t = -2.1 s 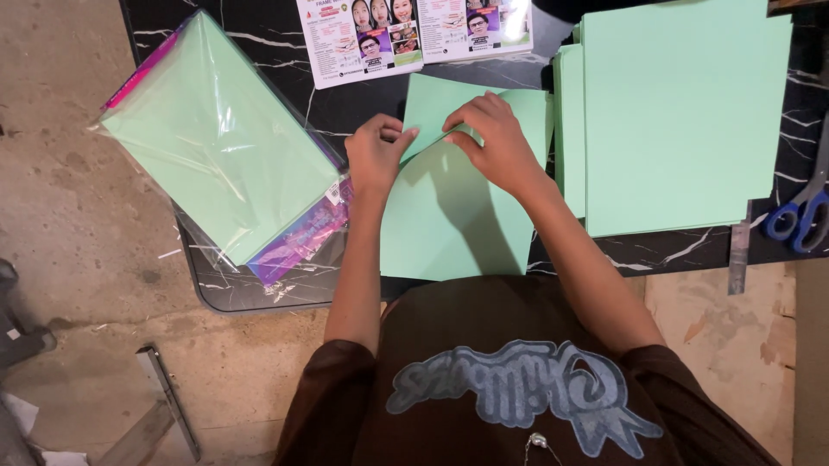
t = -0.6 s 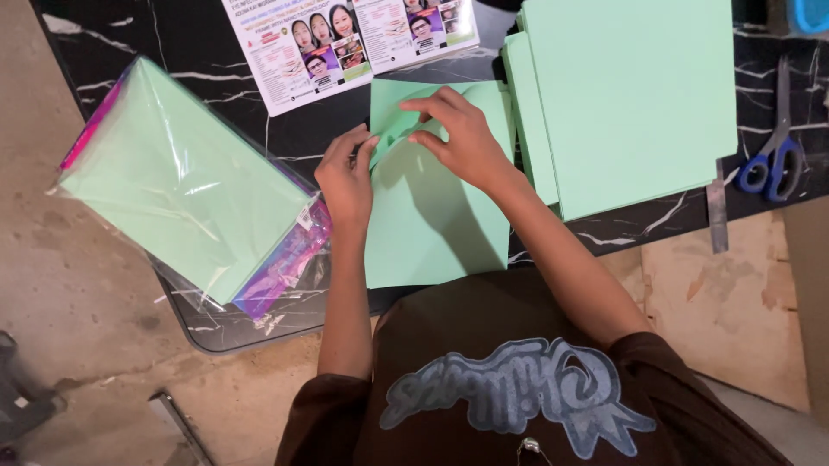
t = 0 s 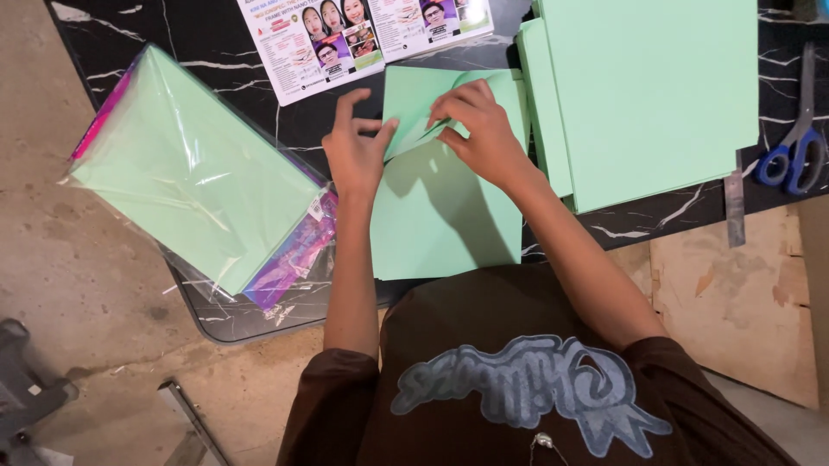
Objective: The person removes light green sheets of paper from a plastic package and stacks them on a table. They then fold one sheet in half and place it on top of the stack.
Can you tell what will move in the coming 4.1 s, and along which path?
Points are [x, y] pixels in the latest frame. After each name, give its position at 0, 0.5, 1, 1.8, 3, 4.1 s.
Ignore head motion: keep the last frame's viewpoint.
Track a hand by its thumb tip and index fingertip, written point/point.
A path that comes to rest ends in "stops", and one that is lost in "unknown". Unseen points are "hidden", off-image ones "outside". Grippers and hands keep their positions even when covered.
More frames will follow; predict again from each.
left hand: [393, 123]/[364, 92] [396, 132]/[394, 116] [395, 114]/[381, 112] [403, 117]/[386, 114] [396, 114]/[387, 112] [402, 115]/[390, 109]
right hand: [437, 136]/[438, 124] [423, 126]/[414, 76] [439, 127]/[440, 113] [440, 122]/[439, 110] [435, 123]/[440, 110] [443, 122]/[445, 107]

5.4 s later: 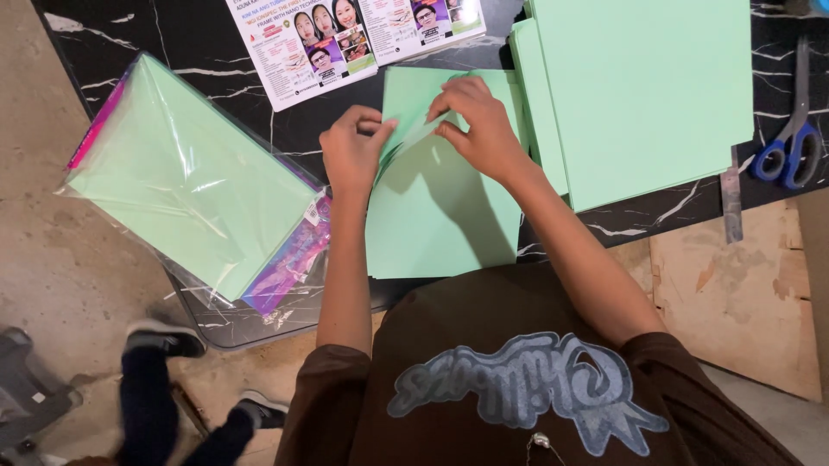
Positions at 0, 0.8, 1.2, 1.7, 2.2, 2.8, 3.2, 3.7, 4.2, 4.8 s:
left hand: [392, 122]/[378, 119] [391, 119]/[385, 110] [389, 124]/[385, 115] [401, 131]/[397, 111] [387, 116]/[381, 109] [394, 120]/[394, 104] [399, 121]/[395, 104] [391, 116]/[383, 113] [397, 122]/[398, 109] [399, 120]/[389, 112]
right hand: [435, 131]/[437, 117] [428, 126]/[435, 110] [433, 130]/[435, 111] [424, 124]/[430, 105] [438, 129]/[440, 115] [423, 127]/[418, 73] [425, 121]/[434, 101] [438, 125]/[441, 108] stops

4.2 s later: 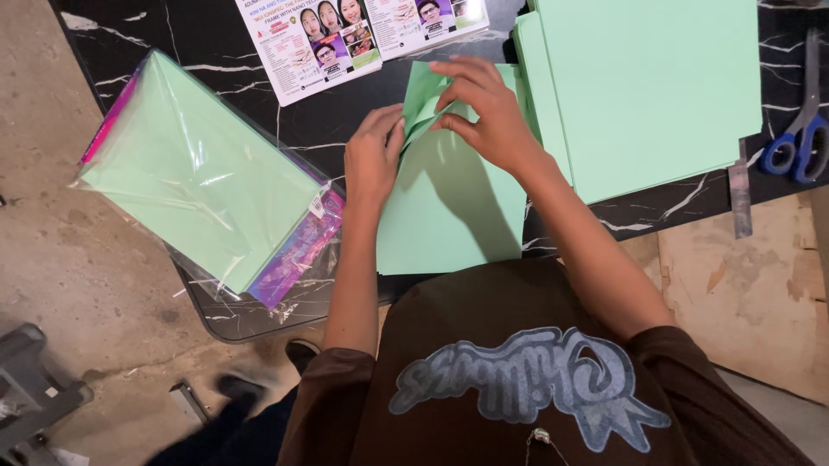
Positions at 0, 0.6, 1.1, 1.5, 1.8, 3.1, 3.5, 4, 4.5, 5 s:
bundle of light green paper sheets: [453, 168] [449, 169] [452, 169] [448, 171] [449, 172] [429, 182] [433, 157] [445, 138] [447, 120] [453, 111]
left hand: [401, 123]/[402, 110] [403, 121]/[393, 113] [404, 126]/[404, 120] [395, 118]/[385, 104] [400, 127]/[399, 117] [372, 164]/[353, 136] [363, 171]/[322, 134] [376, 175]/[320, 142] [375, 152]/[350, 131] [388, 146]/[362, 129]
right hand: [438, 124]/[447, 106] [436, 126]/[445, 109] [440, 126]/[449, 102] [450, 132]/[449, 119] [449, 130]/[448, 117] [506, 132]/[497, 67] [519, 105]/[533, 53] [535, 130]/[544, 88] [523, 120]/[527, 98] [507, 130]/[522, 100]

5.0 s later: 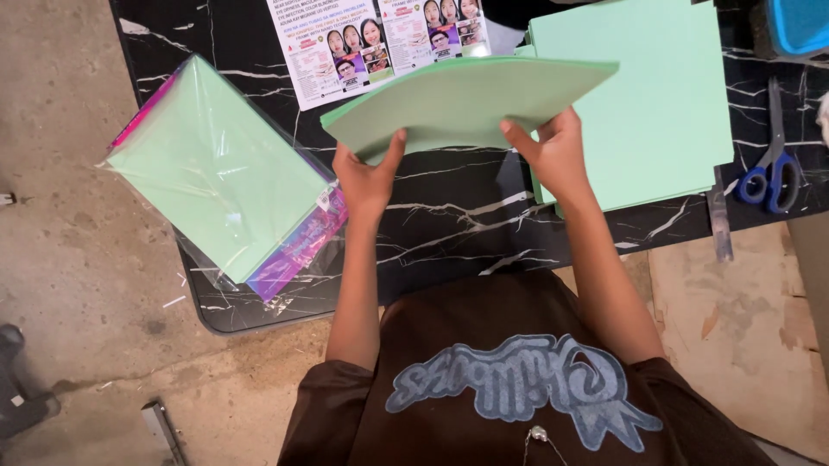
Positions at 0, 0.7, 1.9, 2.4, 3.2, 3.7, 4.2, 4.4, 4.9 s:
bundle of light green paper sheets: [460, 105] [461, 100] [513, 165] [479, 196] [450, 134] [453, 154] [544, 103] [597, 109] [598, 116]
left hand: [402, 133]/[380, 120] [402, 148]/[392, 141] [405, 170]/[405, 150] [395, 199]/[401, 176] [365, 158]/[346, 151] [393, 174]/[366, 153] [440, 178]/[427, 151] [508, 173]/[498, 142] [525, 170]/[505, 155]
right hand: [505, 122]/[518, 97] [500, 127]/[500, 133] [566, 192]/[596, 164] [535, 196]/[531, 182] [524, 167]/[525, 158] [518, 185]/[533, 164] [617, 155]/[652, 133] [694, 131]/[720, 100] [693, 121]/[712, 94]

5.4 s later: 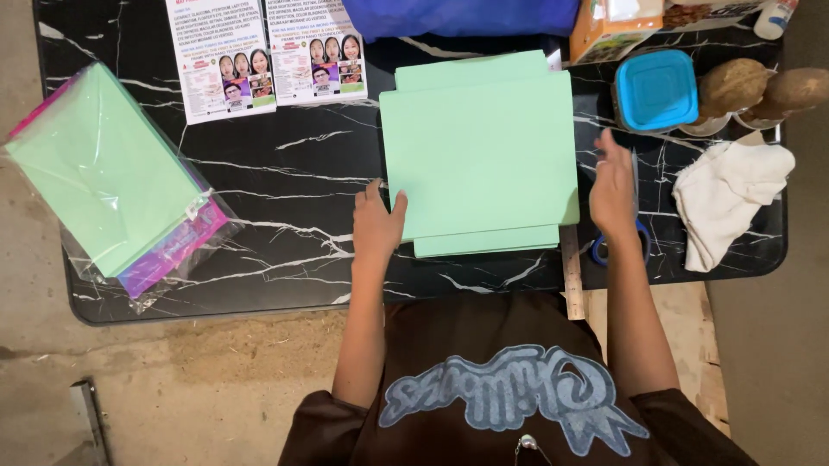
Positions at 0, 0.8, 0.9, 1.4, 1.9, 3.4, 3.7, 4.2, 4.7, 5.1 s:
bundle of light green paper sheets: [481, 155] [474, 157] [477, 158] [424, 159] stops
light green paper sheet: hidden hidden hidden hidden hidden [211, 178] [210, 177] [207, 188] [206, 304] [294, 243]
left hand: [403, 194]/[375, 180] [371, 152]/[397, 158] [379, 148]/[395, 150] [433, 181]/[428, 161] [329, 247]/[306, 243] [249, 252]/[232, 245] [248, 251]/[231, 237] [261, 269]/[262, 270] [235, 348]/[246, 341] [269, 203]/[276, 199]
right hand: [607, 163]/[606, 131] [620, 145]/[582, 122] [600, 146]/[563, 130] [603, 146]/[527, 98] [324, 214]/[276, 185] [274, 282]/[230, 167] [305, 229]/[299, 176] [339, 219]/[339, 187] [343, 224]/[341, 162] [381, 208]/[367, 152]

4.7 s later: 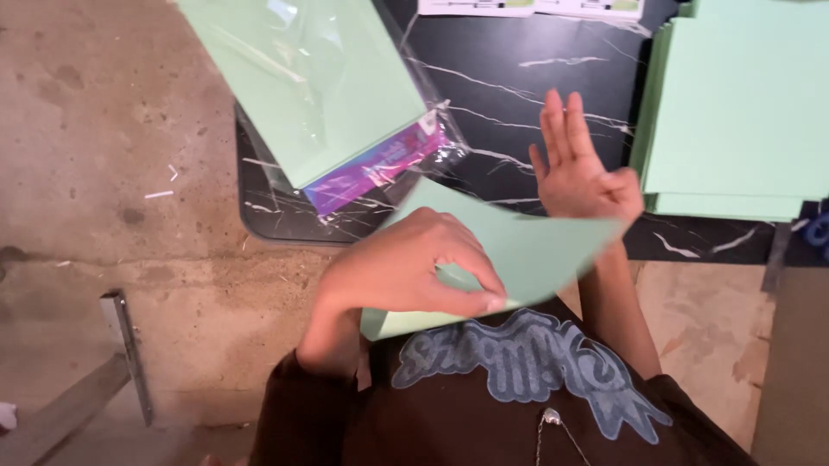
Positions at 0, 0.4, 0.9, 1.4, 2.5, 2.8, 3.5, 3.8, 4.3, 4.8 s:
light green paper sheet: [499, 252] [505, 186] [505, 138] [523, 139] [523, 139] [523, 139] hidden hidden hidden hidden
light green paper sheet: hidden hidden hidden [295, 77] [529, 284] [606, 154] [513, 150] [519, 133] stops
left hand: [490, 307]/[494, 300] [458, 129]/[462, 125] [442, 32]/[433, 14] [319, 197]/[321, 170] [441, 282]/[452, 282] [501, 61]/[498, 54] [518, 108]/[520, 89] [609, 159]/[616, 130] [597, 167]/[611, 154] [591, 162]/[604, 157]
right hand: [608, 174]/[569, 93] [716, 163]/[634, 86] [552, 146]/[564, 122] [612, 118]/[574, 123] [643, 105]/[580, 121] [628, 104]/[573, 122] [625, 117]/[560, 125] [665, 129]/[603, 99] [612, 204]/[593, 109] [591, 202]/[586, 101]

